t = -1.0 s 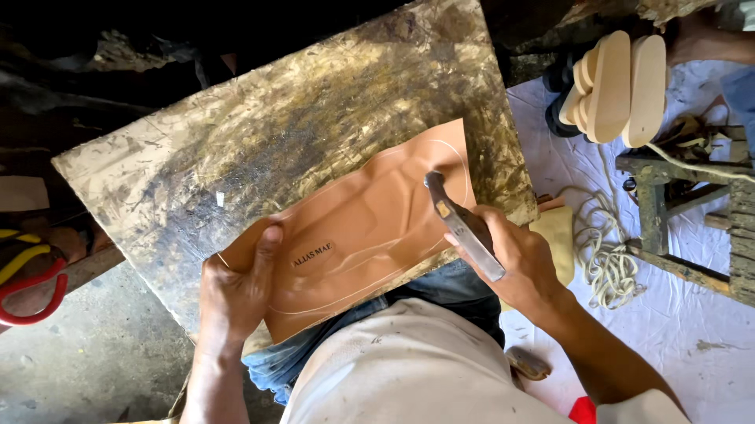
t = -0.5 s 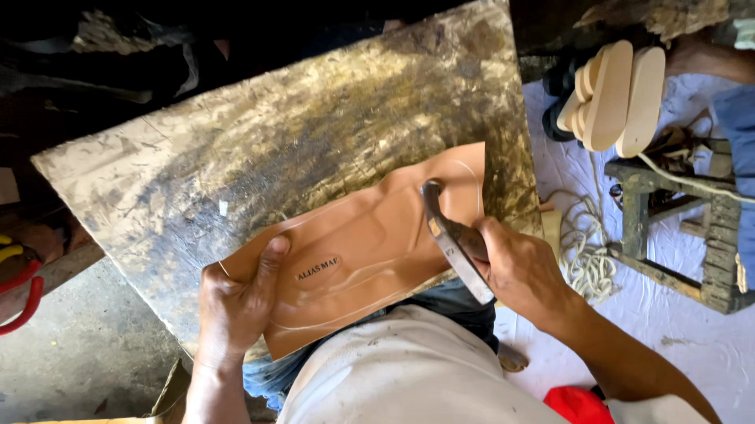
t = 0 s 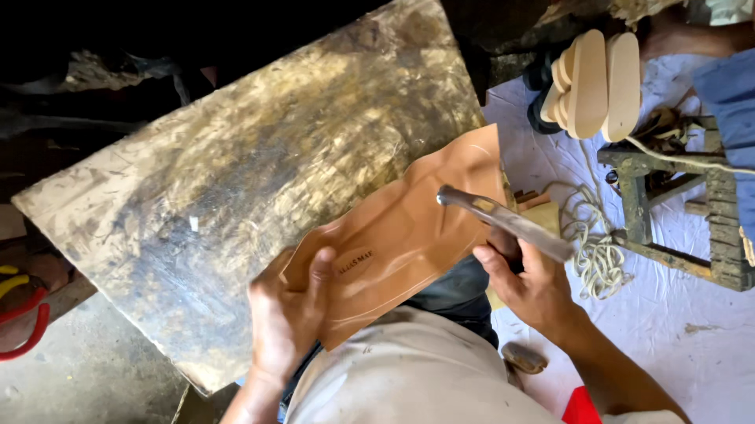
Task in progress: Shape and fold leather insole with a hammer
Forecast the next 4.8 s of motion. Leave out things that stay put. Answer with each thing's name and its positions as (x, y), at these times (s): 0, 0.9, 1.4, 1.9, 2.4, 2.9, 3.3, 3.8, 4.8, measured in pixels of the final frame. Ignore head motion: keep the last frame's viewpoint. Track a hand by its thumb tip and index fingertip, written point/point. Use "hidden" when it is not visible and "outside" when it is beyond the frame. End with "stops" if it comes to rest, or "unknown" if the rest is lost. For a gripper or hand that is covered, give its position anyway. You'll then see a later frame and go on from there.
tan leather insole piece: (395, 233) (431, 195) (428, 200) (424, 185) (425, 189) (392, 208) (367, 212) (366, 222) (280, 207)
metal cobbler's hammer: (501, 221) (504, 242) (488, 246) (503, 233) (514, 232) (507, 226) (484, 181) (505, 282) (422, 296)
left hand: (323, 260)/(314, 243) (429, 260)/(403, 225) (430, 258)/(389, 223) (430, 252)/(388, 216) (427, 250)/(388, 219) (397, 255)/(386, 218) (418, 262)/(398, 215) (406, 267)/(396, 222) (238, 262)/(238, 278)
right hand: (480, 252)/(483, 214) (484, 275)/(495, 249) (468, 267)/(483, 248) (467, 241)/(482, 236) (496, 252)/(498, 253) (493, 253)/(499, 224) (471, 207)/(482, 182) (451, 268)/(471, 257) (435, 328)/(463, 332)

